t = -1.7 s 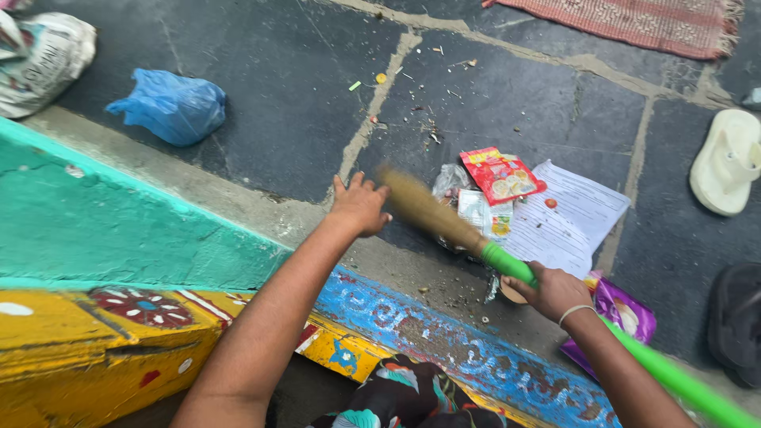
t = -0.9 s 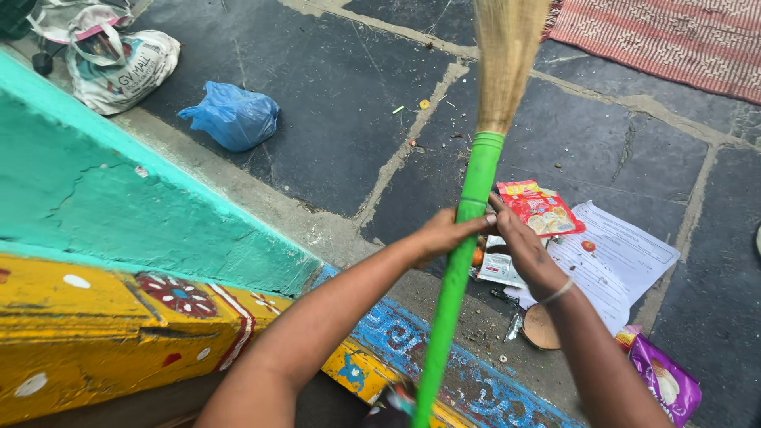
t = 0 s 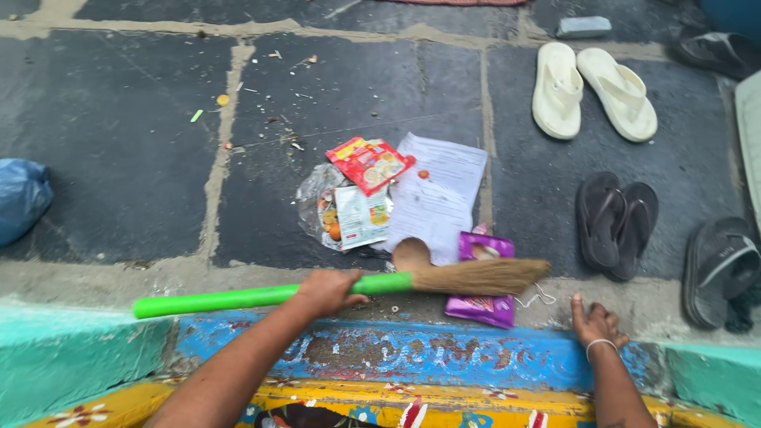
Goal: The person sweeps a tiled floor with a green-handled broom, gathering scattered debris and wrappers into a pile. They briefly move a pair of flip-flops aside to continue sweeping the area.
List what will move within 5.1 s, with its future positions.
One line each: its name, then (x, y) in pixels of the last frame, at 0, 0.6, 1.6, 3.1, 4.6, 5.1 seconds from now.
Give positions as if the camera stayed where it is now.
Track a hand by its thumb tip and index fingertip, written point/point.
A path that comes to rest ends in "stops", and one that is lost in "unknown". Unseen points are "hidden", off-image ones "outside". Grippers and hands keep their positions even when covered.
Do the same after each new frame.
green-handled grass broom: (345, 287) (293, 213) (395, 271) (393, 263) (290, 233) (515, 174)
purple papad packet: (482, 281) (359, 108) (365, 96) stops
brown coconut shell: (411, 254) (340, 167) (349, 166) stops
left hand: (366, 301)/(355, 277) (319, 224)/(302, 207) (420, 291)/(408, 266) (430, 268)/(412, 249) (338, 225)/(320, 204) (450, 226)/(439, 195)
right hand: (572, 290)/(594, 299) (599, 293)/(619, 297) (617, 295)/(642, 303) (609, 292)/(640, 300) (509, 279)/(519, 270) (511, 149)/(516, 149)

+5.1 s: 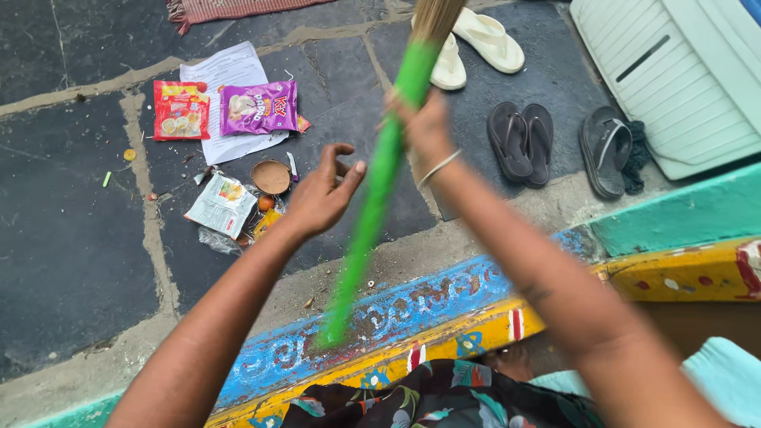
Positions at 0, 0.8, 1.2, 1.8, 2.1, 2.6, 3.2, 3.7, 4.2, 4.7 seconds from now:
green-handled grass broom: (400, 113) (617, 49) (650, 56) (570, 67) (536, 61) (617, 50) (522, 78) (520, 68) (465, 87) (472, 71)
grey flip-flop with light straps: (606, 151) (606, 151) (606, 151) (571, 160) (557, 164) (559, 176) stops
left hand: (363, 170)/(348, 152) (296, 252)/(287, 229) (293, 270)/(285, 252) (298, 269)/(289, 253) (302, 261)/(292, 243) (294, 269)/(285, 252) (293, 270)/(283, 251) (283, 275)/(270, 256) (261, 282)/(249, 265) (238, 286)/(222, 273)
right hand: (388, 93)/(394, 94) (619, 55)/(635, 34) (641, 106)/(645, 93) (561, 88)/(568, 87) (526, 82)/(523, 84) (619, 48)/(611, 43) (515, 102)/(522, 105) (506, 96)/(488, 77) (470, 101)/(460, 105) (475, 81)/(457, 79)

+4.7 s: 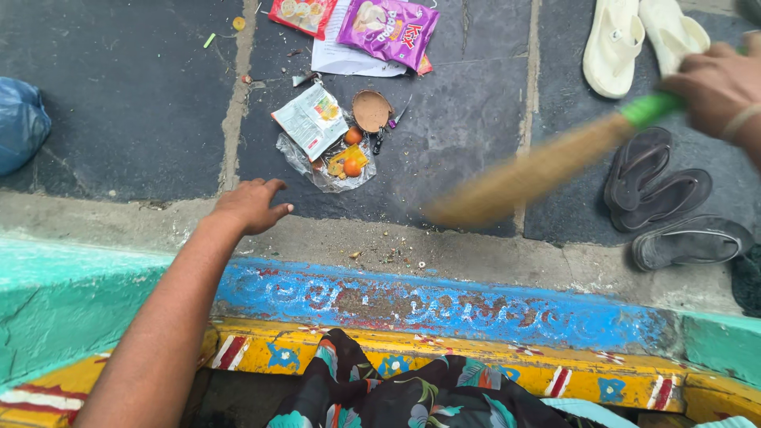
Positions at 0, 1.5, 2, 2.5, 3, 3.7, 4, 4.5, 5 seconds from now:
green-handled grass broom: (684, 93) (411, 187) (373, 252) (287, 204) (293, 239) (374, 182) (376, 167) (370, 184) (439, 223)
clear plastic wrapper with food scraps: (337, 162) (287, 100) stops
left hand: (292, 210)/(283, 187) (257, 161)/(240, 132) (288, 211)/(282, 184) (287, 205)/(282, 186) (279, 195)/(272, 177) (268, 174)/(260, 159) (268, 183)/(261, 163) (230, 143)/(219, 119) (238, 147)/(230, 125)
right hand: (679, 107)/(655, 93) (365, 190)/(383, 168) (304, 256)/(324, 231) (279, 223)/(286, 210) (233, 240)/(232, 208) (306, 182)/(335, 160) (312, 178)/(339, 155) (299, 195)/(324, 166) (393, 243)/(406, 212)

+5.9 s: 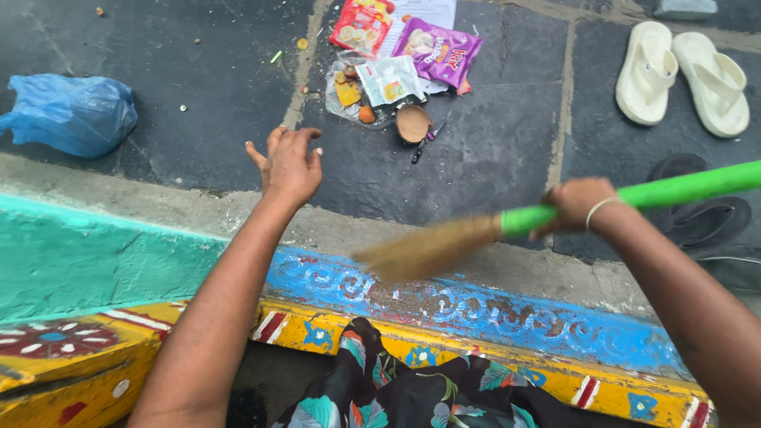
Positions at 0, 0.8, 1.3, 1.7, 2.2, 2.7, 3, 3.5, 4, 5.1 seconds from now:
green-handled grass broom: (583, 207) (617, 206) (450, 99) (353, 172) (317, 166) (334, 112) (417, 212) (371, 115) (405, 171) (414, 153)
white and silver sachet: (389, 81) (389, 81) (389, 81) (389, 81) (389, 71) outside outside outside outside hidden
brown coconut shell: (413, 122) (413, 122) (413, 122) (413, 122) (399, 115) (361, 25) stops
small white and purple wrapper: hidden (445, 110) (445, 110) (445, 110) (445, 110) (477, 4) (594, 46) stops
left hand: (316, 156)/(316, 137) (322, 156)/(326, 143) (451, 139)/(447, 118) (364, 191)/(358, 167) (350, 170)/(318, 164) (373, 115)/(334, 109) (454, 228)/(432, 203) (400, 115)/(360, 113) (441, 182)/(410, 173) (443, 168)/(412, 149)
right hand: (529, 238)/(545, 210) (571, 241)/(591, 209) (476, 77)/(453, 84) (590, 271)/(605, 259) (587, 344)/(586, 311) (588, 337)/(591, 307) (592, 342)/(595, 311) (594, 347)/(597, 313) (594, 348)/(599, 315) (595, 353)/(599, 319)

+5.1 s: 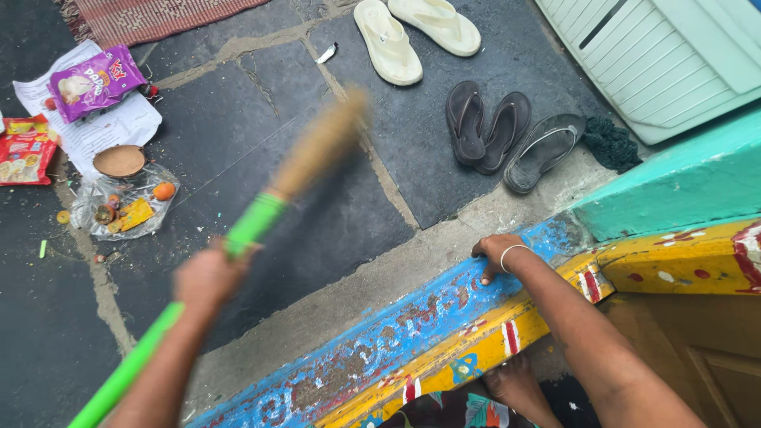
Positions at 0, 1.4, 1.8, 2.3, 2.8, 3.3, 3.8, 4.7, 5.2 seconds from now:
green-handled grass broom: (224, 256) (286, 241) stops
grey flip-flop with light straps: (543, 152) (543, 152) (536, 151) (531, 165) (432, 240) (443, 226) stops
dark brown flip-flop: (466, 122) (466, 122) (466, 122) (466, 122) (466, 122) (474, 117) (454, 163) (420, 196) (420, 196)
dark brown flip-flop: (503, 132) (503, 132) (503, 132) (503, 132) (503, 132) (509, 129) (479, 189) (459, 283) (459, 283)
dark green cloth: (610, 144) (610, 144) (610, 144) (610, 144) (610, 144) (610, 144) (610, 144) (609, 145) (509, 19)
left hand: (257, 249)/(222, 252) (352, 286)/(346, 253) (365, 264)/(348, 210) (369, 262)/(352, 205) (368, 262)/(354, 206) (363, 260)/(353, 207) (364, 262)/(351, 207) (365, 258)/(353, 204) (356, 242)/(349, 204)
right hand: (488, 284)/(475, 254) (509, 115)/(506, 109) (531, 147)/(533, 120) (539, 141)/(538, 143) (445, 234)/(433, 220) (501, 114)/(491, 105) (479, 155)/(478, 153) (557, 126)/(583, 133) (529, 19)/(557, 4)

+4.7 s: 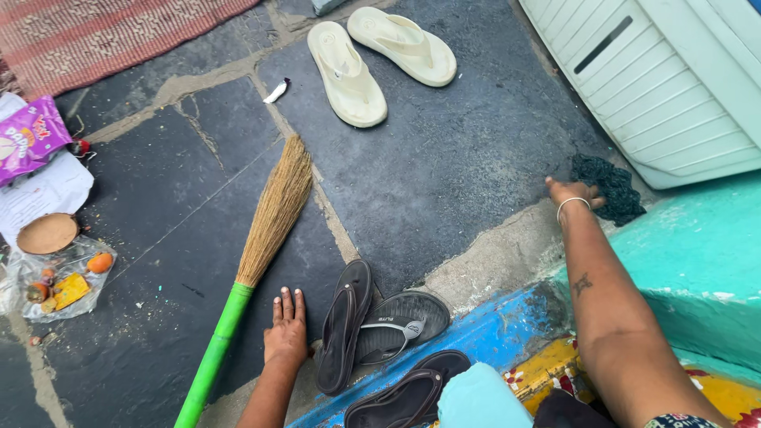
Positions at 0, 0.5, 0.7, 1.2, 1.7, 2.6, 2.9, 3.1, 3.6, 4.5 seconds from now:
green-handled grass broom: (226, 327) (226, 327) (226, 327) (205, 354) (381, 299) (475, 252) (407, 204) (322, 195) (283, 223) (290, 163)
cream flip-flop: (402, 46) (402, 46) (402, 46) (402, 46) (402, 46) (402, 46) (402, 46) (363, 31) (253, 6) (253, 6)
dark green cloth: (609, 188) (476, 63) (471, 98) (509, 320) (516, 285) stops
left hand: (310, 355)/(297, 288) (302, 332)/(292, 288) (262, 345)/(228, 306) (215, 367)/(195, 358) (398, 320)/(369, 297) (501, 263)/(467, 252) (431, 192)/(400, 204) (340, 183)/(316, 205) (302, 213)/(275, 228) (309, 146)/(286, 165)
right hand: (544, 177)/(576, 183) (485, 94)/(525, 66) (601, 65)/(576, 43) (486, 336)/(492, 322) (475, 359)/(484, 330) (463, 339)/(455, 303) (465, 339)/(483, 312) stops

